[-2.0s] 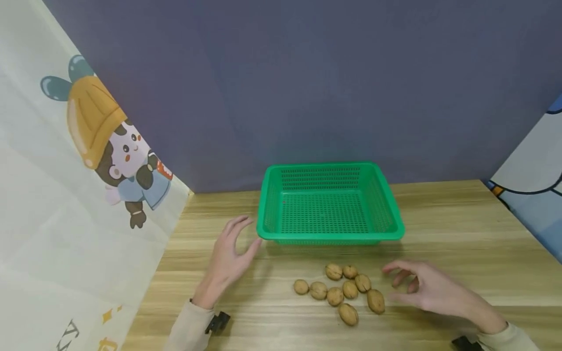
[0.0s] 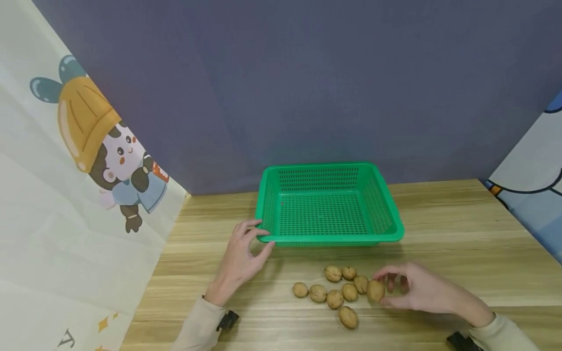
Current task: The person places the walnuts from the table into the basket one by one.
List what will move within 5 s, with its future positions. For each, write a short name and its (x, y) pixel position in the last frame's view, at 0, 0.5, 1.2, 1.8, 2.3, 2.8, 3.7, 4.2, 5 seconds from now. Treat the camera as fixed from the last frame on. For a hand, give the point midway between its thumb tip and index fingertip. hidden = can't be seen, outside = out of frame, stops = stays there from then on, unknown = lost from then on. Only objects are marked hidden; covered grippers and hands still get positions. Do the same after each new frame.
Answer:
brown walnut: (375, 291) (370, 247) (336, 181) (323, 191) (322, 200) stops
right hand: (380, 294) (375, 252) (339, 183) (326, 189) (325, 199) (329, 186) (354, 275) (361, 291) (367, 298)

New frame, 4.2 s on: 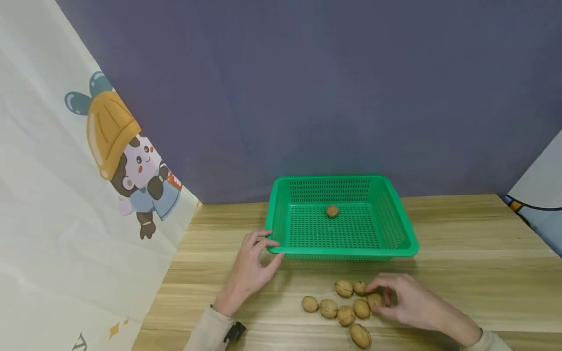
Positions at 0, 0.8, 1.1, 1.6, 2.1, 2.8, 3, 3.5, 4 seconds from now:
brown walnut: (375, 302) (376, 307) (378, 299) (370, 245) (352, 192) (345, 196) (346, 202) (343, 222) (342, 222)
left hand: (284, 253) (283, 254) (284, 253) (283, 253) (283, 254) (284, 253) (283, 253) (275, 264) (274, 264)
right hand: (373, 306) (379, 313) (381, 304) (375, 247) (357, 193) (348, 196) (349, 201) (347, 222) (346, 219)

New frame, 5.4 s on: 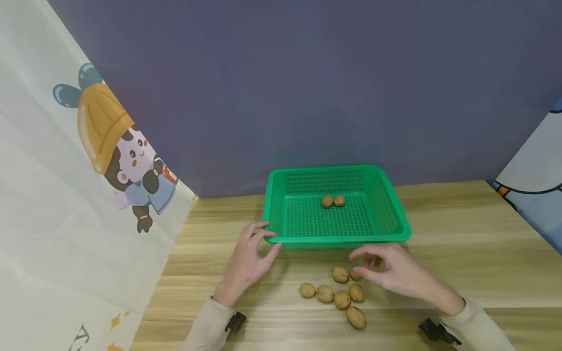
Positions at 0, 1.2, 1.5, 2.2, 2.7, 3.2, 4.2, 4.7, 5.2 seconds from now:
brown walnut: (356, 274) (356, 271) (355, 271) (338, 230) (317, 188) (318, 197) (319, 204) stops
right hand: (356, 269) (357, 276) (357, 276) (340, 233) (318, 188) (319, 195) (322, 183) (347, 236) (362, 293)

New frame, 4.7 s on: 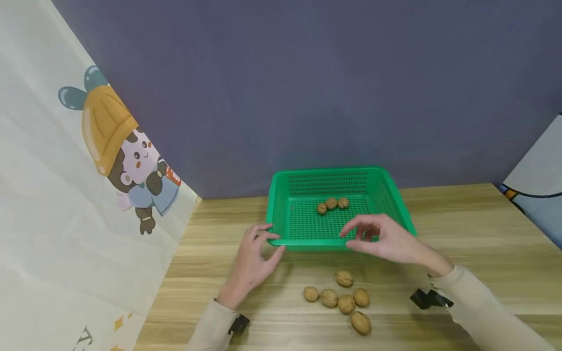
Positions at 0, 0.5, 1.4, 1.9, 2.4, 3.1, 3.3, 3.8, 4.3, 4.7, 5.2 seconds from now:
brown walnut: (360, 323) (360, 323) (360, 325) (360, 328) (366, 305) (353, 198) (347, 191) (347, 211) stops
right hand: (349, 242) (364, 301) (361, 328) (362, 334) (370, 308) (356, 199) (349, 191) (349, 210) (348, 214) (350, 201) (358, 219)

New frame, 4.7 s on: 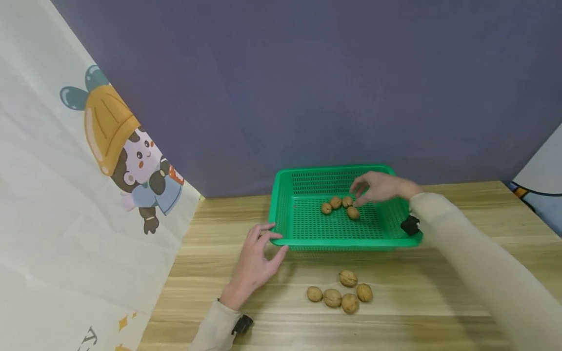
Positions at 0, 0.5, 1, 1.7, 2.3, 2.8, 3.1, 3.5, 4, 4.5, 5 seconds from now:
brown walnut: (364, 292) (364, 292) (364, 292) (364, 292) (364, 292) (365, 292) (368, 286) (359, 238) (340, 185) (337, 206) (338, 211)
right hand: (355, 200) (364, 218) (367, 282) (371, 294) (369, 296) (369, 296) (373, 288) (366, 240) (345, 185) (340, 207) (340, 212)

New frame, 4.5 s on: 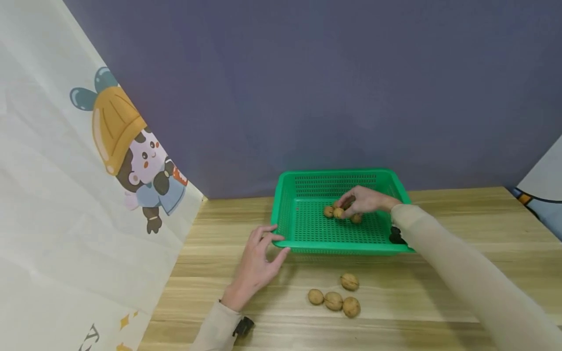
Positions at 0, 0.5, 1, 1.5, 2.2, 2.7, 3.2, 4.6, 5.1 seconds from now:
brown walnut: (351, 307) (351, 307) (351, 307) (351, 307) (351, 307) (350, 306) (350, 307) (359, 299) (364, 242)
right hand: (342, 213) (341, 218) (347, 211) (353, 219) (354, 303) (353, 308) (352, 312) (361, 303) (368, 246)

